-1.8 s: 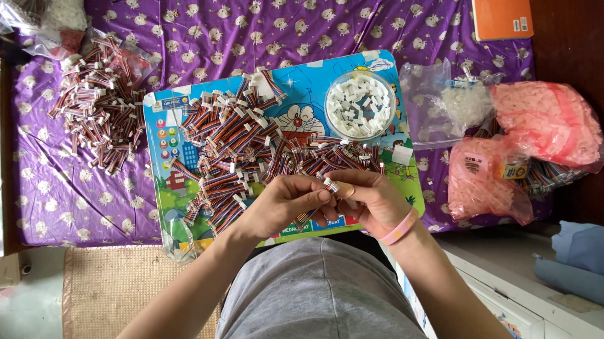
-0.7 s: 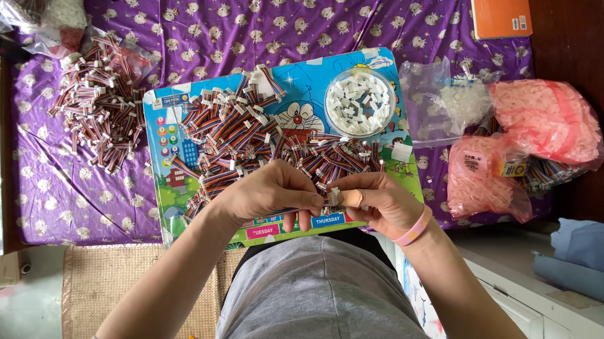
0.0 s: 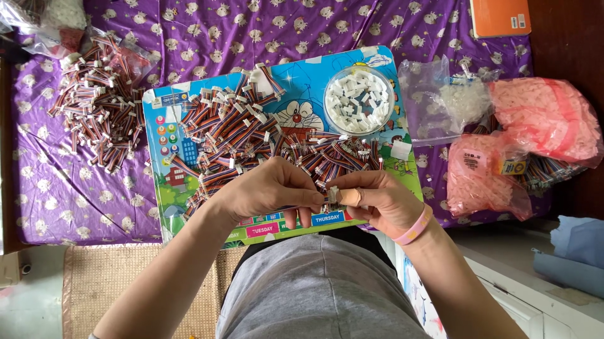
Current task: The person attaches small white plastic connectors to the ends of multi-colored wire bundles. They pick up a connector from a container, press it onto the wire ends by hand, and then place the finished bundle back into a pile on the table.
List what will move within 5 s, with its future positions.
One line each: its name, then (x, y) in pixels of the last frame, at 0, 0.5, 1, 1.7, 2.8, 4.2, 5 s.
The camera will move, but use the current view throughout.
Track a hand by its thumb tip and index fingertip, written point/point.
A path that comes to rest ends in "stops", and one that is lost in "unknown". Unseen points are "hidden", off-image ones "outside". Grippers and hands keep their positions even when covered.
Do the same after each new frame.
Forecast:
multi-colored wire bundle: hidden hidden hidden hidden (343, 156) (322, 181) (321, 191)
left hand: (323, 203)/(322, 212) (323, 203)/(322, 212) (324, 202)/(324, 209) (316, 187)/(320, 190) (323, 173)/(331, 171) (321, 175)/(328, 186) (329, 185)/(332, 195)
right hand: (340, 199)/(332, 186) (339, 202)/(331, 188) (330, 199)/(330, 190) (324, 189)/(325, 181) (361, 167)/(354, 174) (353, 176)/(340, 159) (338, 190)/(332, 185)

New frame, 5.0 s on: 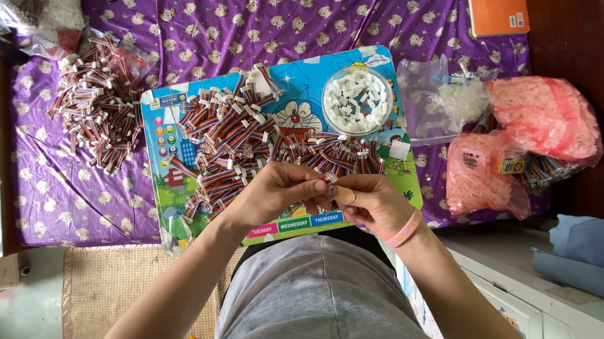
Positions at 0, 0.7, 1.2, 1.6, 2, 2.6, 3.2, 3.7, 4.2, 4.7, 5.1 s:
multi-colored wire bundle: (319, 192) (321, 202) (314, 203) (313, 204) (312, 205) (313, 208) (313, 209) (312, 210) stops
small white plastic connector: (333, 190) (338, 199) (337, 197) (337, 197) (336, 198) (337, 201) (335, 202) (335, 203) (333, 200) (329, 202) (326, 202)
left hand: (327, 186)/(331, 196) (331, 205)/(337, 211) (324, 206)/(327, 211) (324, 204)/(327, 212) (323, 205)/(326, 212) (324, 209)/(328, 216) (322, 212)/(327, 215) (322, 212)/(328, 216) (320, 207)/(325, 213) (317, 208)/(321, 214) (320, 203)/(322, 211)
right hand: (337, 191)/(330, 185) (339, 205)/(328, 191) (347, 202)/(336, 188) (346, 203)/(336, 188) (346, 203)/(337, 188) (346, 204)/(335, 191) (344, 206)/(332, 194) (345, 208)/(334, 194) (336, 206)/(330, 191) (332, 204)/(328, 194) (321, 202)/(324, 192)

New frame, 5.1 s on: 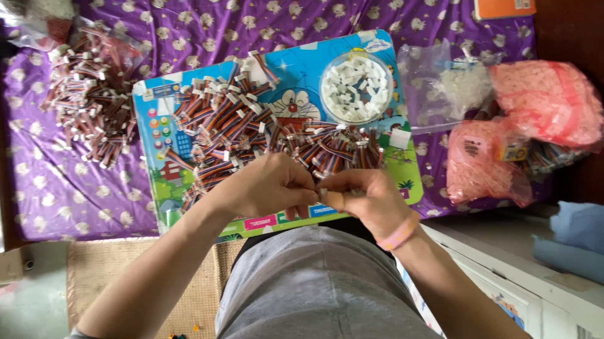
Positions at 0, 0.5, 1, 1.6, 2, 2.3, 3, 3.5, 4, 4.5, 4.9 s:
multi-colored wire bundle: (306, 199) (301, 194) (306, 199) (304, 200) (306, 191) (300, 181) (318, 162) hidden hidden hidden hidden
multi-colored wire bundle: hidden hidden hidden hidden hidden hidden hidden hidden (328, 143) (337, 168) (325, 160)
small white plastic connector: (323, 195) (325, 191) (327, 194) (322, 198) (324, 187) (315, 176) (322, 147) hidden hidden hidden hidden
left hand: (316, 196)/(318, 205) (308, 179)/(316, 198) (312, 192)/(318, 201) (309, 195)/(316, 203) (313, 187)/(315, 199) (302, 177)/(304, 194) (318, 175)/(314, 179) (255, 158)/(253, 144) (330, 155)/(336, 153) (333, 164)/(341, 170) (321, 140)/(334, 147)
right hand: (317, 194)/(320, 184) (325, 192)/(324, 179) (328, 197)/(325, 187) (316, 196)/(318, 185) (318, 186)/(319, 178) (324, 172)/(320, 174) (331, 167)/(325, 162) (347, 165)/(349, 156) (334, 167)/(329, 173) (343, 180)/(339, 183) (326, 186)/(325, 194)

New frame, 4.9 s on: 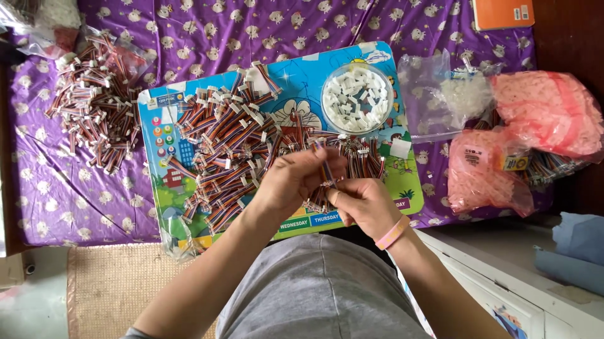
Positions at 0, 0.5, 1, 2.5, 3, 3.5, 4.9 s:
multi-colored wire bundle: (327, 169) (325, 199) (323, 201) (316, 199) (318, 205) (309, 206) (309, 198)
left hand: (323, 151)/(336, 158) (352, 186)/(347, 206) (348, 190)/(345, 212) (326, 199)/(330, 204) (326, 212)/(332, 217) (318, 207)/(322, 210) (323, 200)/(322, 209)
right hand: (328, 196)/(327, 203) (344, 167)/(336, 167) (343, 166)/(337, 168) (336, 186)/(328, 176) (334, 199)/(326, 191) (340, 199)/(331, 191) (326, 194)/(327, 184)

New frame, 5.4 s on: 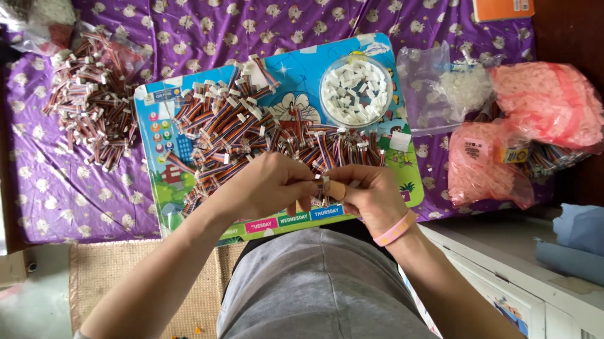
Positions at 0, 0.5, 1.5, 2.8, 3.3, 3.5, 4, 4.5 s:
multi-colored wire bundle: (308, 187) (302, 187) (197, 164) stops
multi-colored wire bundle: hidden hidden (318, 153) (322, 178) (307, 189) (306, 193) (308, 203) (307, 202)
small white plastic connector: hidden hidden hidden hidden (328, 169) (322, 181) (330, 191) (329, 191)
left hand: (314, 186)/(317, 198) (308, 183)/(314, 188) (313, 172)/(319, 161) (320, 173)/(324, 182) (313, 190)/(318, 195) (318, 194)/(321, 199) (317, 206)/(320, 209) (316, 206)/(316, 210)
right hand: (325, 186)/(325, 177) (316, 187)/(316, 179) (338, 161)/(333, 169) (326, 151)/(321, 160) (327, 171)/(319, 158) (325, 183)/(316, 165) (338, 193)/(327, 183) (336, 195)/(326, 183)

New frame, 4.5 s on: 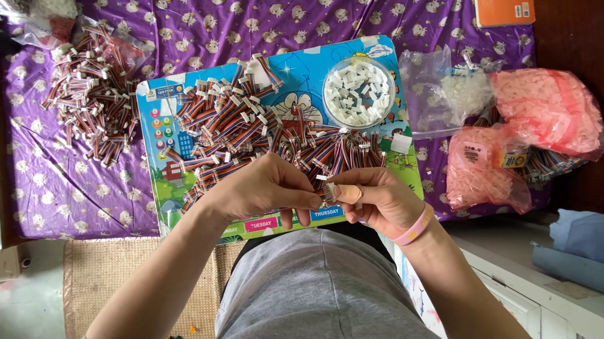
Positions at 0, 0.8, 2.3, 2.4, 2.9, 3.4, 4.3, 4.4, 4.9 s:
multi-colored wire bundle: (311, 202) (308, 194) (310, 186) (309, 185) (314, 176) (318, 174) hidden hidden hidden
small white plastic connector: (332, 191) (328, 190) (328, 184) (327, 182) (336, 171) (333, 172) hidden hidden hidden
left hand: (320, 206)/(320, 210) (320, 198)/(321, 205) (314, 183)/(316, 197) (313, 180)/(317, 195) (322, 177)/(315, 175) (317, 179)/(311, 180) (271, 158)/(272, 146) (275, 157)/(277, 148) (300, 169)/(300, 167)
right hand: (340, 195)/(330, 184) (328, 191)/(327, 183) (322, 186)/(323, 178) (319, 184)/(320, 178) (337, 177)/(334, 169) (336, 178)/(333, 167) (376, 187)/(378, 196) (381, 184)/(380, 191) (375, 189)/(382, 190)

